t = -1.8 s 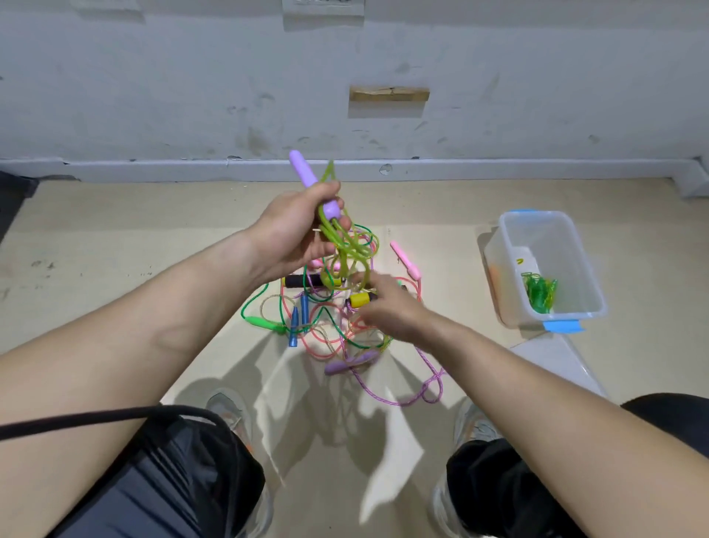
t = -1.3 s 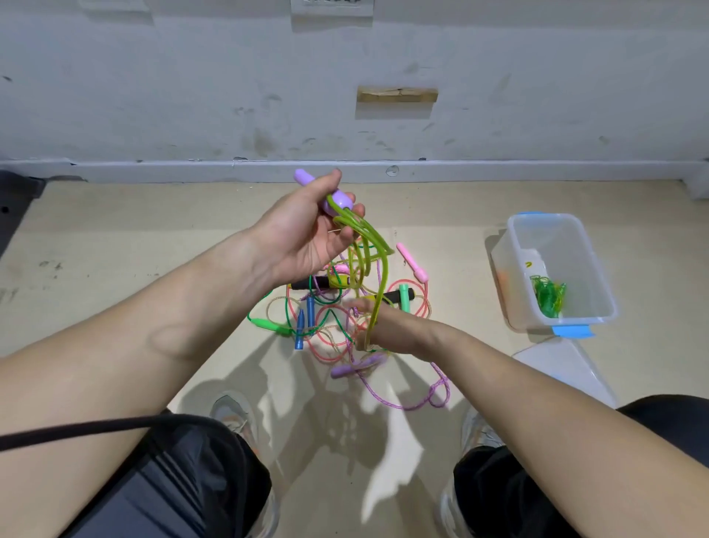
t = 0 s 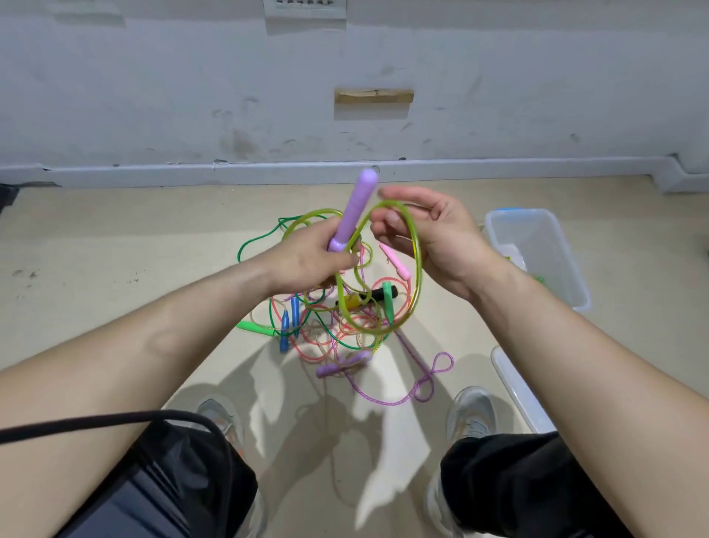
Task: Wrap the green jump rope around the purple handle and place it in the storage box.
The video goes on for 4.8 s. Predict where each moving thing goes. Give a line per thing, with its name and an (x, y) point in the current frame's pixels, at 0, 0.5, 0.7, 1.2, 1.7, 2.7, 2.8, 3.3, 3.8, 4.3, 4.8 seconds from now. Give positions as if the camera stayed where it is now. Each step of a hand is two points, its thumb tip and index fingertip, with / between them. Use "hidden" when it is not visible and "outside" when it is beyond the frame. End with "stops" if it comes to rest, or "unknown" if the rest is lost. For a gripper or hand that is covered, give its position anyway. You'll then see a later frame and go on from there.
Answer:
green jump rope with purple handles: (350, 244) (320, 215) (302, 202) (310, 220) (347, 250) (306, 221) (317, 227) (344, 253) (332, 241) (318, 228) (333, 235)
left hand: (356, 258)/(345, 252) (326, 183)/(329, 191) (306, 176)/(300, 175) (318, 225)/(307, 222) (368, 271)/(365, 266) (315, 220)/(312, 216) (326, 233)/(325, 229) (371, 255)/(365, 254) (359, 228)/(350, 224) (342, 215)/(322, 211) (335, 228)/(312, 233)
right hand: (385, 218)/(382, 194) (342, 325)/(344, 315) (356, 304)/(365, 298) (372, 230)/(369, 237) (425, 174)/(414, 174) (373, 264)/(370, 267) (373, 231)/(369, 234) (406, 177)/(402, 194) (432, 271)/(425, 268) (364, 298)/(360, 307) (408, 236)/(401, 249)

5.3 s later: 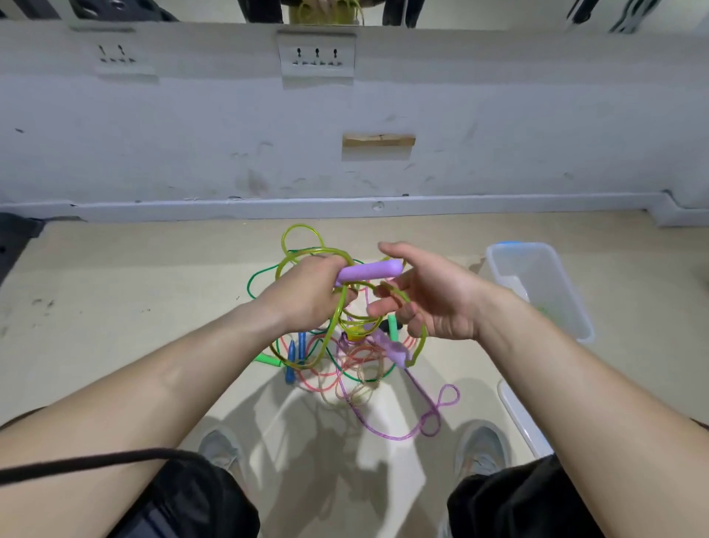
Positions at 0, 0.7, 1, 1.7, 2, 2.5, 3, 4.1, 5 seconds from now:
green jump rope with purple handles: (357, 286) (375, 299) (403, 288) (342, 299) (367, 326) (344, 303) (344, 314) (341, 333) (352, 337)
left hand: (356, 289)/(343, 284) (357, 332)/(358, 294) (335, 340)/(345, 310) (339, 280)/(337, 272) (401, 348)/(393, 333) (351, 259)/(346, 260) (346, 265)/(358, 279) (378, 319)/(379, 324) (377, 291)/(399, 323)
right hand: (377, 252)/(379, 294) (385, 293)/(389, 299) (413, 278)/(421, 300) (395, 249)/(389, 253) (414, 225)/(415, 225) (351, 283)/(341, 307) (353, 280)/(347, 295) (370, 287)/(377, 288) (391, 272)/(396, 271)

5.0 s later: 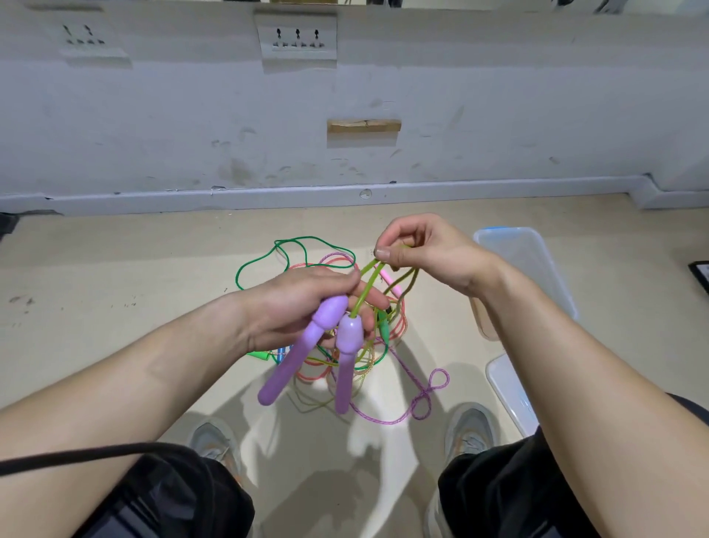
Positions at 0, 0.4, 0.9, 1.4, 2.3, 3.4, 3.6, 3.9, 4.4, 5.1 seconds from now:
green jump rope with purple handles: (339, 324) (327, 307) (314, 297) (308, 280) (305, 247) (325, 289) (329, 289) (338, 295) (331, 312) (312, 309)
left hand: (363, 277)/(386, 308) (334, 263)/(343, 269) (314, 244)/(326, 244) (301, 240)/(302, 226) (327, 247)/(308, 243) (335, 282)/(343, 241) (336, 279)/(342, 238) (334, 279)/(346, 263) (331, 308)/(355, 271) (339, 277)/(324, 270)
right hand: (378, 258)/(382, 257) (359, 257)/(370, 280) (338, 285)/(317, 258) (349, 283)/(338, 296) (323, 303)/(315, 304) (345, 299)/(343, 295) (351, 287)/(348, 282) (351, 278)/(351, 275) (362, 314)/(367, 310) (339, 283)/(344, 287)

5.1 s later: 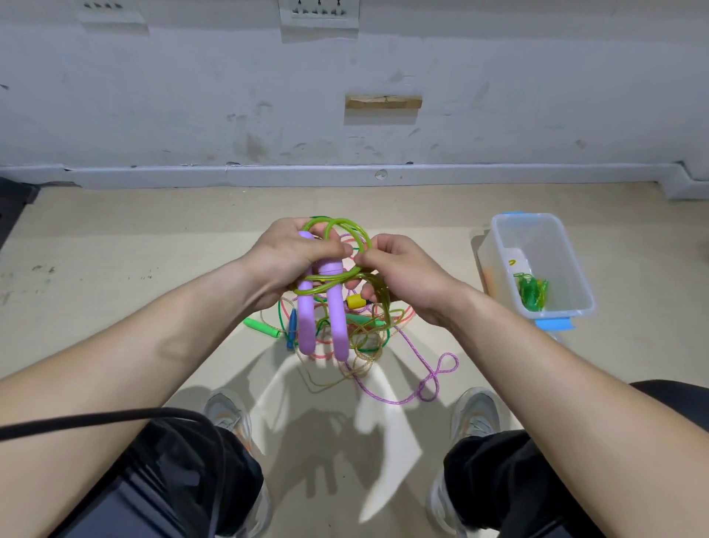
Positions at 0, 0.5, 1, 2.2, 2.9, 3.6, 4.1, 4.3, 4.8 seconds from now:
green jump rope with purple handles: (328, 283) (330, 289) (330, 300) (336, 305) (328, 303) (346, 300) (345, 299) (337, 295) (328, 286)
left hand: (356, 252)/(341, 244) (363, 271)/(343, 252) (357, 285)/(358, 276) (356, 275)/(356, 273) (350, 274)/(355, 266) (370, 284)/(360, 257) (352, 294)/(353, 266) (341, 292)/(340, 263) (327, 286)/(330, 258)
right hand: (356, 259)/(360, 263) (363, 255)/(363, 259) (359, 266)/(371, 259) (380, 273)/(367, 260) (359, 275)/(348, 260) (367, 265)/(372, 270) (373, 263)/(389, 273) (354, 274)/(360, 266) (387, 272)/(383, 260)

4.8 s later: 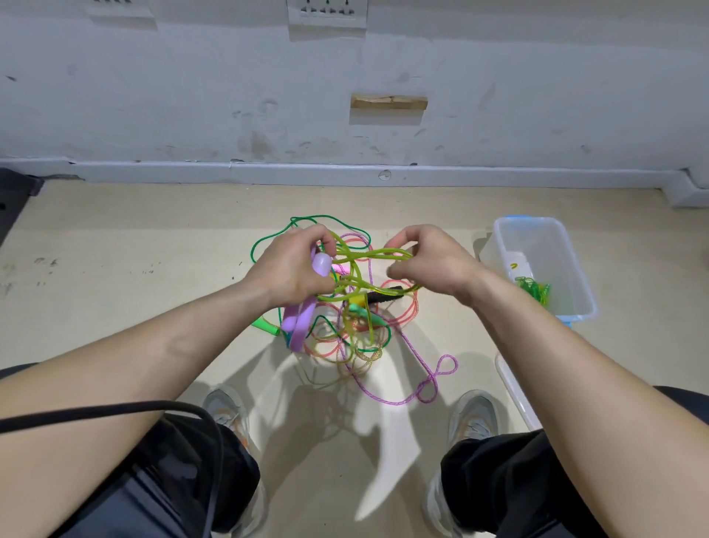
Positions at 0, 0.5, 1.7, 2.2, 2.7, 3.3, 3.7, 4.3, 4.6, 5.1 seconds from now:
green jump rope with purple handles: (330, 284) (327, 275) (310, 255) (305, 242) (295, 237) (325, 260) (337, 266) (328, 262) (324, 257) (315, 249)
left hand: (329, 284)/(333, 257) (334, 268)/(328, 243) (292, 254)/(285, 226) (285, 247)/(278, 219) (259, 235)/(248, 209) (323, 253)/(327, 222) (350, 256)/(349, 224) (335, 253)/(332, 221) (329, 253)/(325, 220) (316, 241)/(309, 212)
right hand: (389, 271)/(386, 260) (399, 237)/(408, 253) (406, 237)/(411, 244) (440, 227)/(426, 235) (446, 269)/(448, 260) (457, 345)/(408, 296) (362, 266)/(369, 256) (377, 259)/(369, 254) (399, 253)/(388, 254) (386, 271)/(403, 277)

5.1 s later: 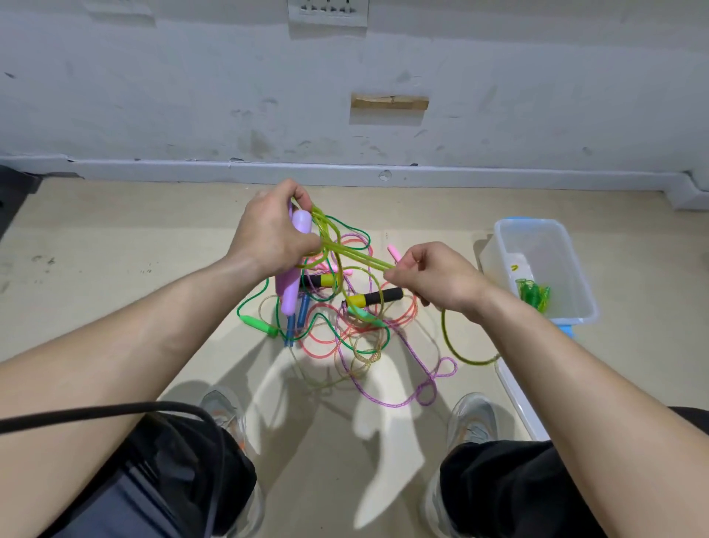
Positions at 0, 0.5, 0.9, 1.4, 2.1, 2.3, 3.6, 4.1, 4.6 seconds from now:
green jump rope with purple handles: (312, 250) (305, 237) (332, 255) (310, 236) (343, 261) (343, 267) (343, 287) (338, 302) (372, 308)
left hand: (314, 242)/(307, 212) (304, 223)/(293, 195) (343, 240)/(332, 212) (314, 218)/(306, 190) (350, 239)/(327, 188) (345, 233)/(325, 198) (370, 250)/(336, 271) (359, 267)/(330, 274) (385, 272)/(356, 286)
right hand: (384, 273)/(402, 279) (438, 352)/(452, 340) (347, 265)/(362, 265) (398, 327)/(421, 332) (327, 301)/(338, 296) (329, 301)/(336, 311) (341, 299)/(348, 301) (347, 291)/(393, 293) (416, 207)/(440, 228)

